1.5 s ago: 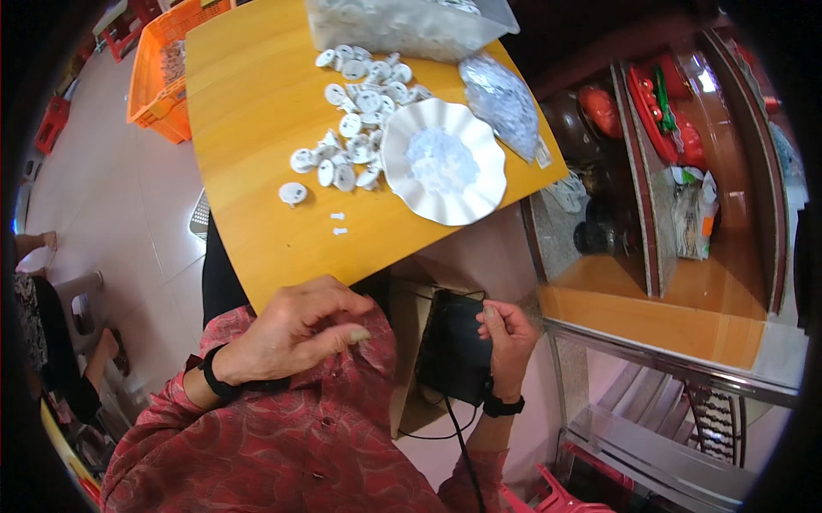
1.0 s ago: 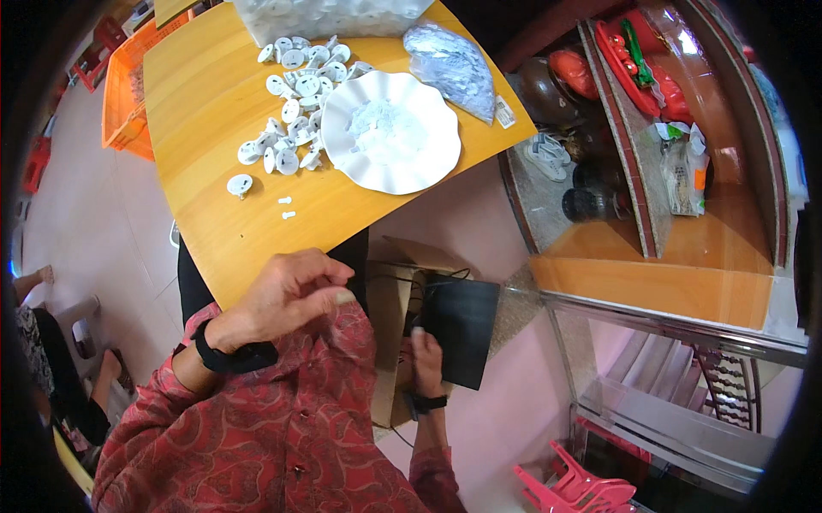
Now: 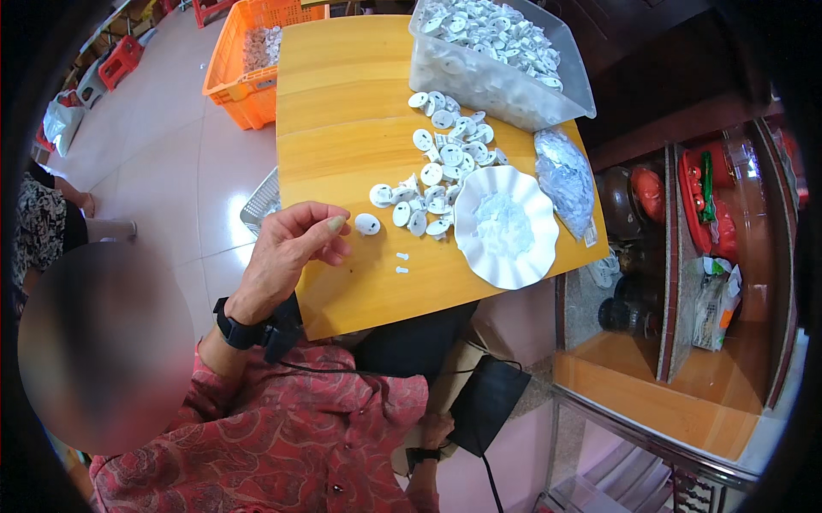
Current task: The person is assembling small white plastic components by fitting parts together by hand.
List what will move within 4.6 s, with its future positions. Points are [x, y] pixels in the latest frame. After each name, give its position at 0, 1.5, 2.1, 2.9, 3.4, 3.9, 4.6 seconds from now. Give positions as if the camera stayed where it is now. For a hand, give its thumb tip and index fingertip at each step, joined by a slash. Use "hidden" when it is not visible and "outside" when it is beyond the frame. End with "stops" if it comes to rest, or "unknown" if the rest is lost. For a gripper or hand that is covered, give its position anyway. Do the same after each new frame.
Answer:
cardboard box with cables and black foam sheet: [465, 391] [560, 474] [589, 431] outside outside outside outside
left hand: [335, 219]/[347, 218] [518, 468]/[499, 467] [509, 434]/[500, 434] outside outside outside outside
right hand: [428, 412]/[433, 412] [466, 469]/[473, 469] [502, 447]/[506, 451] outside outside outside outside

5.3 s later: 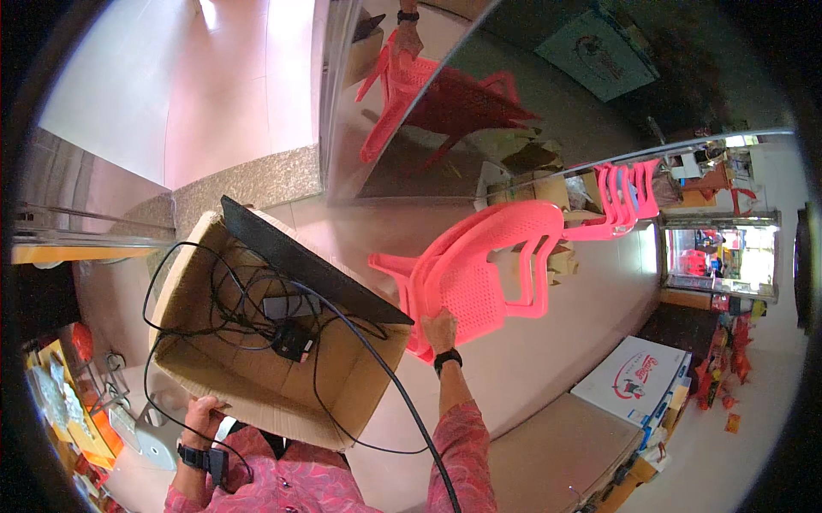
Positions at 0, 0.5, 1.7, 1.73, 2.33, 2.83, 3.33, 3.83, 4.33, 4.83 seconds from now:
cardboard box with cables and black foam sheet: [276, 327] [227, 326] [240, 325] [242, 323] [233, 313] [224, 317] [192, 312] [145, 336] [97, 356] [83, 357]
pink plastic armchair: [473, 280] [455, 289] [474, 284] [475, 284] [531, 351] [524, 445] [420, 401] [393, 315] [249, 406] [166, 363]
pink plastic armchair: [460, 282] [440, 292] [454, 282] [456, 282] [193, 327] stops
left hand: [213, 399]/[211, 402] [174, 402]/[169, 379] [162, 403]/[165, 403] [164, 401]/[166, 401] [163, 394]/[167, 398] [169, 387]/[171, 389] [185, 393]/[179, 380] [162, 407]/[163, 385] [119, 419]/[118, 400] [102, 418]/[101, 400]
right hand: [422, 317]/[434, 313] [397, 324]/[406, 320] [419, 324]/[426, 322] [420, 324]/[428, 323] [498, 394]/[508, 388] [513, 495]/[512, 494] [439, 376]/[439, 358] [379, 316]/[378, 304] [252, 343]/[261, 330] [156, 320]/[167, 311]

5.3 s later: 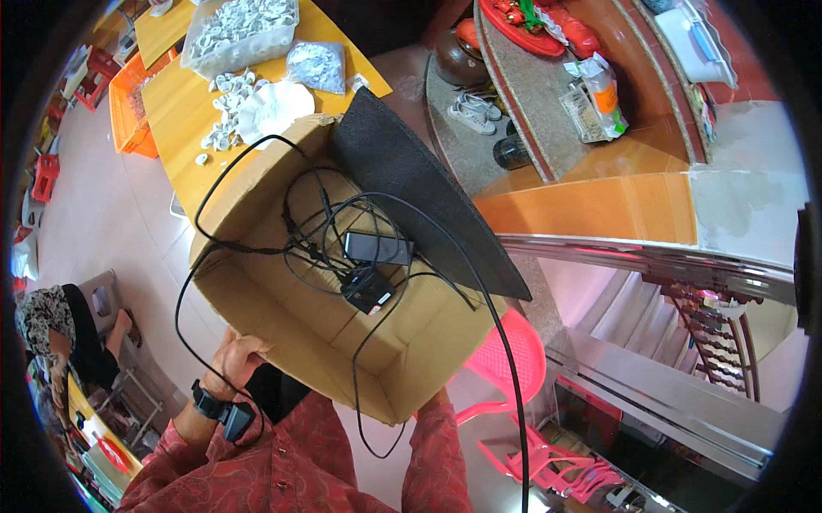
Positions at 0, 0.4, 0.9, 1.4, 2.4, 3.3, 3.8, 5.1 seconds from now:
cardboard box with cables and black foam sheet: [349, 269] [326, 273] [347, 321] [396, 315] [405, 307] [404, 275] [398, 244] [401, 200]
pink plastic armchair: [507, 359] [499, 303] [509, 292] [509, 292] [509, 292] [509, 292] [509, 292] [387, 408]
left hand: [263, 340]/[261, 313] [241, 355]/[241, 328] [280, 378]/[276, 349] [327, 354]/[330, 320] [351, 344]/[340, 306] [331, 262]/[337, 229] [312, 238]/[325, 185] [315, 205]/[334, 159]
right hand: [455, 323]/[447, 316] [459, 308]/[447, 298] [463, 374]/[447, 364] [477, 379]/[467, 370] [441, 382]/[440, 373] [424, 390]/[429, 392] [414, 364]/[409, 367] [294, 408]/[288, 413]

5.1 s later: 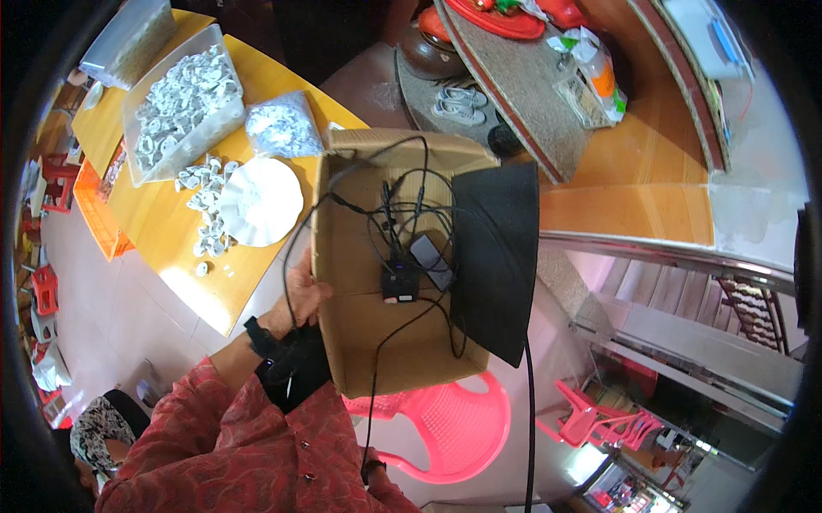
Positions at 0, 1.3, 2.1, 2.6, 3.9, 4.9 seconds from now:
cardboard box with cables and black foam sheet: [414, 263] [458, 224] [419, 212] [424, 212] [446, 208] [450, 196]
pink plastic armchair: [443, 423] [452, 350] stops
grey plastic stool: [253, 364] [253, 364] [253, 364] [264, 379] [297, 284] [332, 267]
left hand: [332, 294]/[332, 240] [355, 244]/[353, 242] [234, 323]/[241, 314] [258, 372]/[260, 378] [301, 291]/[288, 275] [304, 274]/[296, 263]
right hand: [360, 442]/[356, 448] [486, 306]/[491, 293] [468, 268]/[467, 252] [483, 279]/[480, 271] [496, 276]/[497, 260] [499, 268]/[499, 252]

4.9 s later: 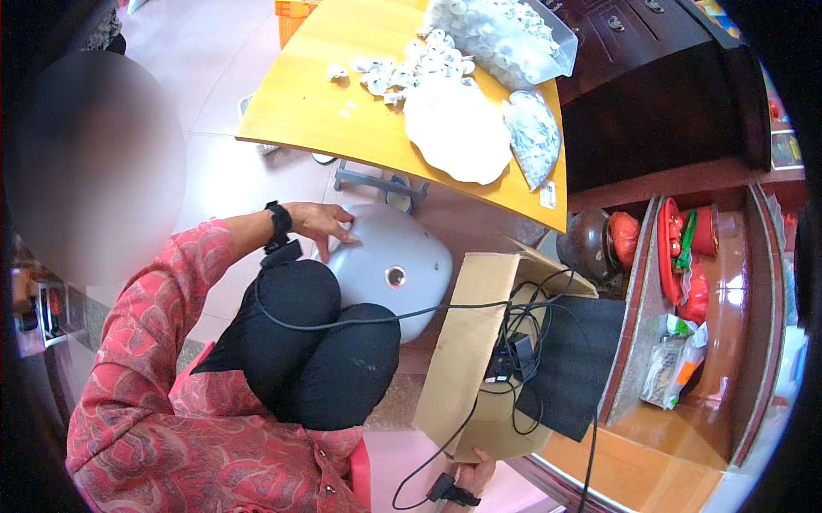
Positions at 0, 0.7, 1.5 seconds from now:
cardboard box with cables and black foam sheet: [507, 357] [509, 349] [488, 353]
grey plastic stool: [392, 273] [421, 299] [404, 324]
left hand: [355, 240]/[351, 227] [403, 287]/[397, 290] [403, 230]/[407, 223]

